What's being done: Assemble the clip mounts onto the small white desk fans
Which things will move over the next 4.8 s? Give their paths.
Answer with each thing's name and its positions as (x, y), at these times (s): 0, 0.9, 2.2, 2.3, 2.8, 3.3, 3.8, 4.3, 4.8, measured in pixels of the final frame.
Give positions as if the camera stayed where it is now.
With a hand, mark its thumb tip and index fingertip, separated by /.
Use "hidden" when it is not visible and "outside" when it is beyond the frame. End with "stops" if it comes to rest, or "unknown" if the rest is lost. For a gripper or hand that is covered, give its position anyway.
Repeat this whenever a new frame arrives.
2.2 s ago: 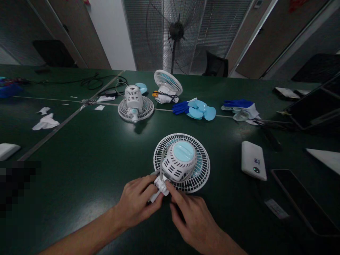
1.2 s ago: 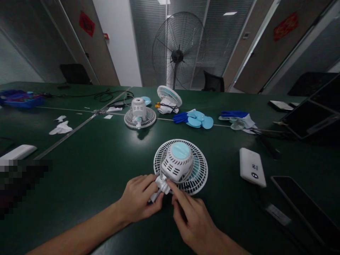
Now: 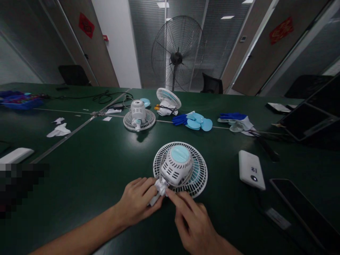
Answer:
white desk fan with blue motor cap: (178, 166) (104, 152) (96, 120) stops
white desk fan with uncapped motor: (139, 115) (139, 115) (140, 114) (140, 114) (140, 115) (140, 115) (153, 126) (178, 153) (182, 160)
white plastic clip mount bracket: hidden hidden hidden hidden hidden (144, 132) (161, 149) (190, 188) (189, 206)
light blue thumb screw: hidden hidden hidden hidden hidden (150, 132) (171, 141) (193, 181) hidden
left hand: (160, 193)/(158, 194) (81, 172)/(72, 175) (137, 124)/(135, 120) (137, 123)/(135, 119) (138, 125)/(136, 120) (139, 126)/(138, 119) (154, 141)/(154, 140) (171, 186)/(173, 180) (165, 196)/(171, 190)
right hand: (178, 211)/(167, 190) (180, 216)/(165, 207) (179, 215)/(165, 213) (179, 214)/(165, 212) (179, 215)/(165, 213) (179, 214)/(165, 212) (185, 198)/(174, 193) (194, 188)/(188, 176) (193, 209)/(187, 196)

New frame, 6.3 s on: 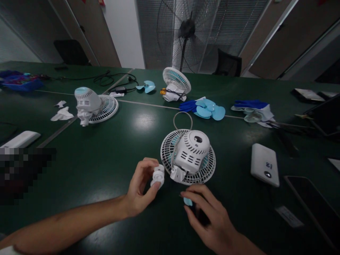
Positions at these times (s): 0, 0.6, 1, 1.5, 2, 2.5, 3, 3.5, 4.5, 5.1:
white plastic clip mount bracket: (158, 176) (169, 187) (174, 193) (172, 183) (174, 186) (175, 186) (174, 188) (175, 185) (177, 189) (175, 188)
light blue thumb screw: (188, 202) (190, 191) (195, 189) (191, 184) (185, 182) stops
left hand: (158, 182)/(158, 167) (175, 198)/(167, 179) (176, 220)/(173, 183) (172, 201)/(168, 174) (174, 209)/(174, 173) (177, 208)/(175, 173) (176, 207)/(173, 172) (176, 207)/(173, 172) (179, 207)/(174, 186) (178, 203)/(172, 188)
right hand: (190, 207)/(182, 195) (191, 192)/(188, 184) (195, 192)/(194, 183) (193, 188)/(190, 179) (191, 185)/(185, 179) (192, 188)/(186, 181) (192, 185)/(187, 181) (190, 184)/(186, 179) (190, 183)/(193, 190) (190, 185)/(188, 185)

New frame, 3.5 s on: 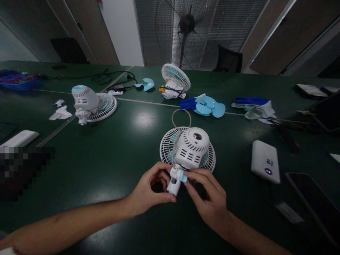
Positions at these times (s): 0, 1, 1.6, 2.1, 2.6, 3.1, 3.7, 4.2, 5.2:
left hand: (175, 204)/(172, 170) (178, 204)/(173, 184) (177, 201)/(172, 186) (177, 202)/(170, 188) (178, 202)/(169, 189) (177, 202)/(169, 190) (176, 200)/(172, 188) stops
right hand: (189, 182)/(185, 176) (189, 181)/(192, 188) (190, 183)/(187, 182) (191, 188)/(186, 180) (187, 183)/(187, 185) (192, 189)/(185, 180) (190, 186)/(184, 178) stops

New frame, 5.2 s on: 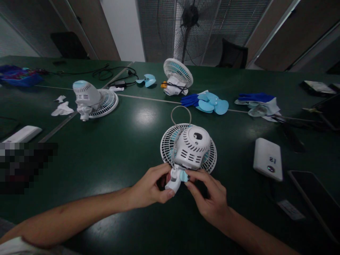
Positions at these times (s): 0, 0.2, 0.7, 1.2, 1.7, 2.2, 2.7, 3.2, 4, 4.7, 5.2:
right hand: (190, 182)/(186, 175) (188, 181)/(187, 175) (187, 182)/(187, 179) (188, 181)/(189, 182) (189, 179)/(190, 185) (194, 184)/(188, 177) (191, 181)/(187, 175) (191, 180)/(187, 176) (188, 180)/(187, 185) (191, 185)/(185, 179) (190, 184)/(185, 178)

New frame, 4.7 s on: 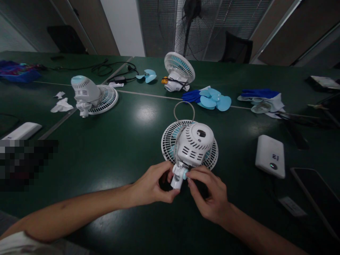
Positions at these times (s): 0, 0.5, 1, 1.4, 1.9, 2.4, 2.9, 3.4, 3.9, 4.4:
right hand: (193, 182)/(186, 176) (192, 181)/(187, 175) (189, 177)/(191, 186) (193, 182)/(190, 175) (189, 177)/(188, 182) (192, 179)/(189, 177) stops

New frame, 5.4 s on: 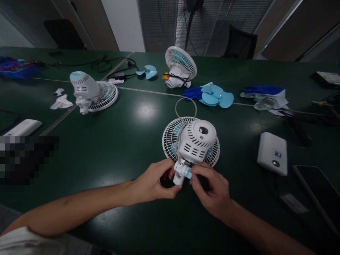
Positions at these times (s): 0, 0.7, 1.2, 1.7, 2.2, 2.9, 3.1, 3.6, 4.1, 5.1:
left hand: (179, 189)/(174, 179) (179, 189)/(174, 179) (180, 190)/(174, 179) (181, 191)/(172, 177) (180, 191)/(187, 171) (180, 190)/(186, 169) stops

